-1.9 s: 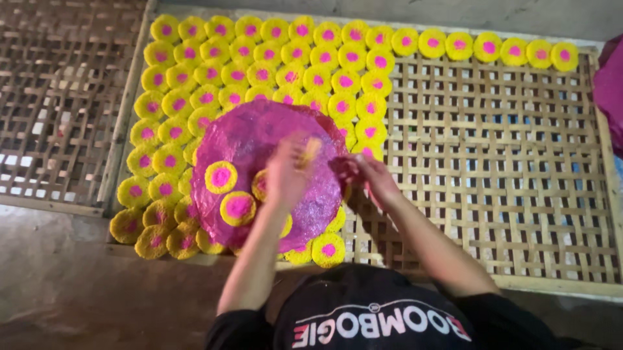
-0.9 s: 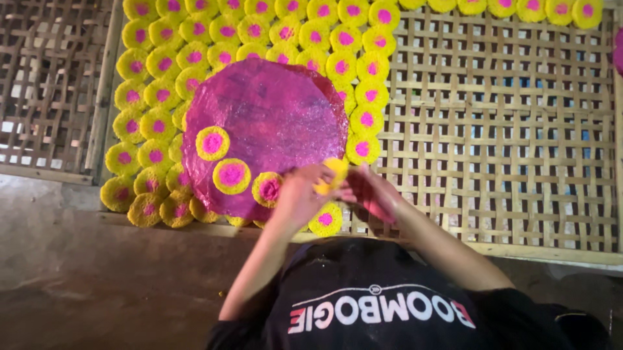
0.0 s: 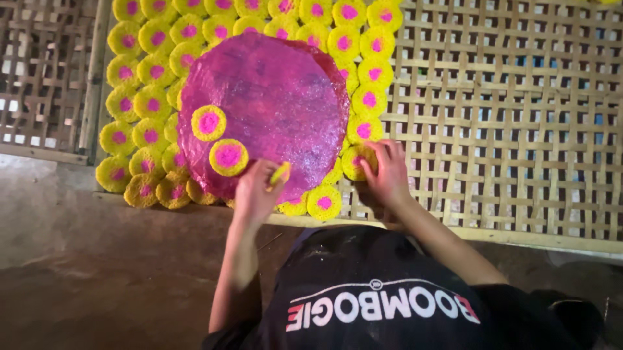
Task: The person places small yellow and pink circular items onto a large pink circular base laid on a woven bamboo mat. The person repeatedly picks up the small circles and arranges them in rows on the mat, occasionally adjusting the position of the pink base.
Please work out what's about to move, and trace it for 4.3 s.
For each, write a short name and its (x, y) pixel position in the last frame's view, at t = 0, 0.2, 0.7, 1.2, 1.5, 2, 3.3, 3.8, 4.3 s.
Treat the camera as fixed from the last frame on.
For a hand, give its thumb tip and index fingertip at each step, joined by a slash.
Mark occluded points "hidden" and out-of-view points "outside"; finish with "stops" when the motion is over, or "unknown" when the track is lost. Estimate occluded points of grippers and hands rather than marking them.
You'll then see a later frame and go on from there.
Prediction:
yellow disc with pink center: (358, 162) (356, 162) (356, 162) (353, 167) (355, 164) (353, 166) (342, 164) stops
yellow disc with pink center: (280, 175) (335, 195) (346, 196) (338, 200) stops
yellow disc with pink center: (208, 122) (208, 122) (208, 122) (208, 122) (208, 122) (208, 122) outside outside outside
yellow disc with pink center: (228, 157) (228, 157) (228, 157) (228, 157) (228, 157) (228, 157) (180, 109) (314, 62) (394, 32)
round magenta plastic sheet: (264, 119) (264, 119) (264, 119) (264, 119) (264, 119) (264, 119) (264, 119) (248, 116) (246, 129)
left hand: (285, 179)/(279, 171) (333, 205)/(327, 190) (329, 207)/(327, 191) (340, 207)/(337, 189) (338, 208)/(339, 195) (308, 190)/(308, 182) (175, 117)/(170, 116) (296, 69)/(296, 58) (325, 142)/(309, 106)
right hand: (360, 164)/(363, 149) (355, 187)/(345, 187) (353, 199)/(354, 179) (360, 174)/(366, 156) (359, 167)/(364, 159) (357, 160)/(360, 143) (402, 2)/outside (339, 61)/(331, 54) (395, 35)/(402, 21)

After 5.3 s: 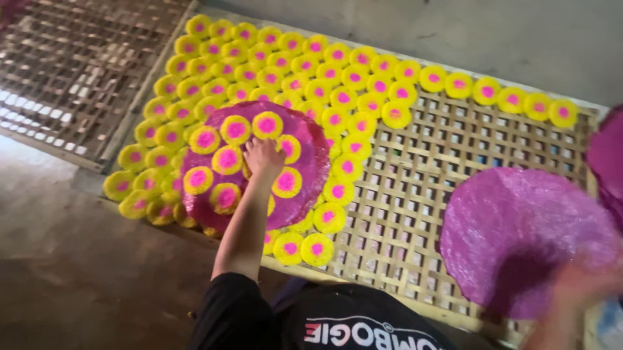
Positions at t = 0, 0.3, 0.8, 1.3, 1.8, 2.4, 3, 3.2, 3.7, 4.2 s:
yellow disc with pink center: (287, 149) (349, 164) (392, 129) (399, 125) stops
yellow disc with pink center: (267, 125) (267, 125) (276, 124) (320, 136) (391, 154) (391, 148) stops
yellow disc with pink center: (236, 129) (236, 129) (236, 129) (236, 129) (250, 126) (354, 176) (387, 175) (384, 170) stops
yellow disc with pink center: (286, 182) (286, 182) (286, 182) (286, 182) (286, 182) (286, 182) (307, 182) (328, 188) (380, 192) (375, 188)
yellow disc with pink center: hidden (271, 163) (271, 163) (271, 163) (271, 163) (271, 163) (271, 163) (271, 163) (274, 161) (348, 212)
left hand: (282, 152)/(270, 142) (347, 171)/(340, 158) (271, 127)/(264, 111) (325, 148)/(322, 131) (248, 131)/(235, 115) (346, 189)/(343, 172) (301, 181)/(297, 173) (328, 200)/(324, 191) (265, 165)/(262, 147) (327, 224)/(327, 209)
right hand: (596, 237)/(583, 227) (382, 181)/(377, 175) (393, 131)/(398, 120) (380, 139)/(377, 136) (394, 157)/(400, 148) (368, 178)/(363, 171) (391, 179)/(399, 165) (369, 194)/(359, 190) (382, 199)/(387, 184) (362, 216)/(348, 211)

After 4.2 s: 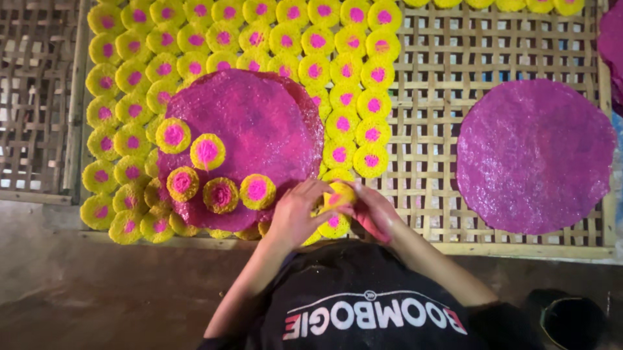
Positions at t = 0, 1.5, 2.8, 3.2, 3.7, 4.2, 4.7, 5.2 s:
yellow disc with pink center: (334, 224) (334, 224) (334, 224) (324, 220) (328, 225) (324, 232) stops
yellow disc with pink center: (339, 196) (359, 198) stops
yellow disc with pink center: (257, 192) (347, 221) (355, 234) stops
yellow disc with pink center: (207, 152) (207, 152) (207, 152) (207, 152) (207, 152) (261, 133) (412, 33) (413, 25)
yellow disc with pink center: (173, 135) (173, 135) (173, 135) (173, 135) (173, 135) (173, 135) (168, 138) (204, 93)
left hand: (320, 204)/(317, 188) (319, 205)/(318, 191) (323, 198)/(325, 194) (281, 210)/(286, 202) (204, 182)/(195, 173) (269, 142)/(256, 135) (181, 142)/(161, 144) (194, 96)/(191, 97)
right hand: (355, 186)/(340, 184) (354, 216)/(354, 198) (340, 176)/(340, 166) (325, 238)/(326, 226) (322, 248)/(323, 233) (315, 145)/(302, 144) (418, 34)/(421, 23) (408, 30)/(422, 14)

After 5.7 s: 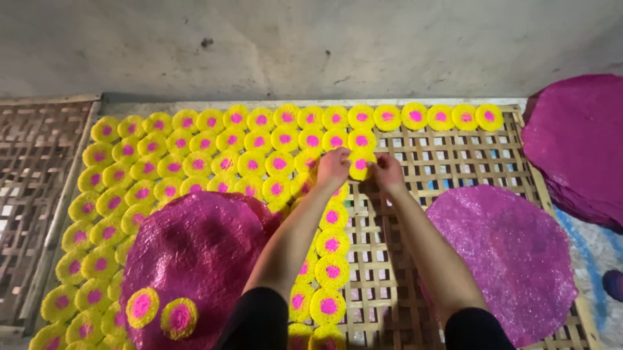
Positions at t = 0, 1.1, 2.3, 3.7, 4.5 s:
round magenta plastic sheet: (200, 270) (200, 270) (200, 270) (510, 266) (472, 272)
yellow disc with pink center: (360, 164) (341, 193) stops
yellow disc with pink center: (142, 307) (132, 342) (334, 224) stops
yellow disc with pink center: (179, 318) (179, 318) (259, 292) (338, 239) (338, 239)
pink disc with yellow center: hidden hidden hidden (234, 232) (340, 254)
white disc with yellow center: hidden hidden hidden (252, 257) (232, 264)
left hand: (348, 161)/(348, 154) (148, 329)/(149, 316) (265, 298)/(256, 286) (235, 231)/(220, 229) (274, 254)/(261, 230)
right hand: (366, 164)/(367, 160) (263, 309)/(254, 303) (310, 253)/(295, 267) (584, 277)/(604, 270) (354, 234)/(351, 225)

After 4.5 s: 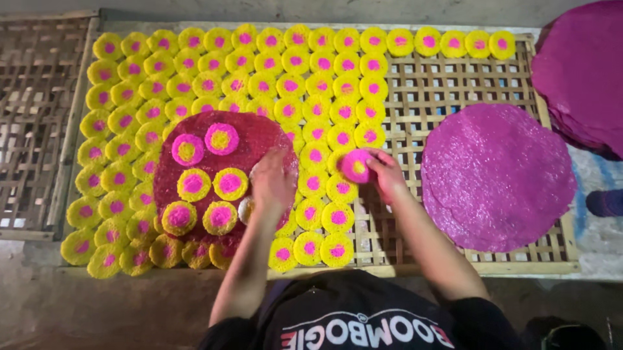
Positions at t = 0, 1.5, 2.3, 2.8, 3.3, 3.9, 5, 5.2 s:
round dark red plastic sheet: (226, 180) (226, 180) (226, 180) (226, 180) (226, 180) (231, 170) (358, 182) (358, 182)
pink disc with yellow center: (221, 139) (221, 139) (221, 139) (221, 139) (221, 139) (221, 139) (375, 133) (389, 118)
pink disc with yellow center: (188, 150) (188, 150) (188, 150) (188, 150) (188, 150) (188, 150) (340, 134) (351, 137)
white disc with yellow center: (256, 175) (366, 187) (357, 185) (357, 185) (357, 185) (357, 185) hidden hidden
white disc with yellow center: (247, 210) (278, 209) (346, 216) (360, 209) (360, 209) (360, 209) hidden hidden
yellow disc with pink center: (230, 184) (230, 184) (221, 181) (362, 239) (366, 234) (373, 249) stops
left hand: (293, 170)/(280, 148) (283, 214)/(275, 212) (222, 179)/(211, 173) (322, 224)/(317, 207) (231, 218)/(221, 204) (169, 194)/(152, 190) (334, 135)/(317, 126) (345, 135)/(334, 128)
right hand: (366, 158)/(363, 150) (367, 196)/(373, 178) (353, 219)/(357, 195) (367, 241)/(361, 229) (369, 228)/(376, 211) (286, 147)/(291, 141) (371, 149)/(368, 140) (397, 106)/(391, 105)

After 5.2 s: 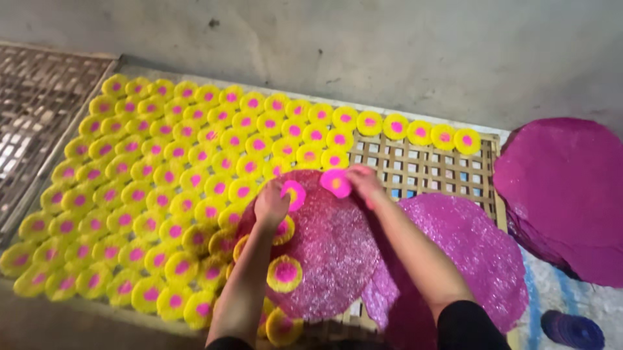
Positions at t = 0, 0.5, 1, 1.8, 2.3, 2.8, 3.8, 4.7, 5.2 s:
round dark red plastic sheet: (310, 245) (310, 245) (310, 245) (310, 245) (310, 245) (310, 245) (310, 245) (337, 194) (335, 189)
pink disc with yellow center: (337, 183) (361, 140) (370, 137) stops
pink disc with yellow center: (293, 195) (315, 173) (364, 159) (399, 133) stops
yellow disc with pink center: (282, 229) (282, 229) (282, 229) (292, 223) (408, 153) (425, 137) stops
yellow disc with pink center: (242, 249) (242, 249) (242, 249) (242, 249) (242, 249) (278, 243) (441, 141) (453, 139) (453, 139)
yellow disc with pink center: (284, 273) (284, 273) (284, 273) (284, 273) (284, 273) (284, 273) (303, 268) (471, 147) (482, 139)
left hand: (288, 193)/(280, 184) (314, 171)/(308, 169) (369, 169)/(361, 158) (295, 214)/(285, 203) (314, 211)/(316, 191) (292, 227)/(282, 220) (307, 261)/(302, 250) (387, 246)/(377, 202) (377, 242)/(377, 237)
right hand: (344, 173)/(342, 170) (364, 138)/(373, 129) (374, 155)/(367, 154) (389, 138)/(397, 130) (416, 156)/(414, 149) (427, 137)/(438, 123) (448, 142)/(457, 128) (484, 141)/(489, 134) (411, 176)/(426, 162)

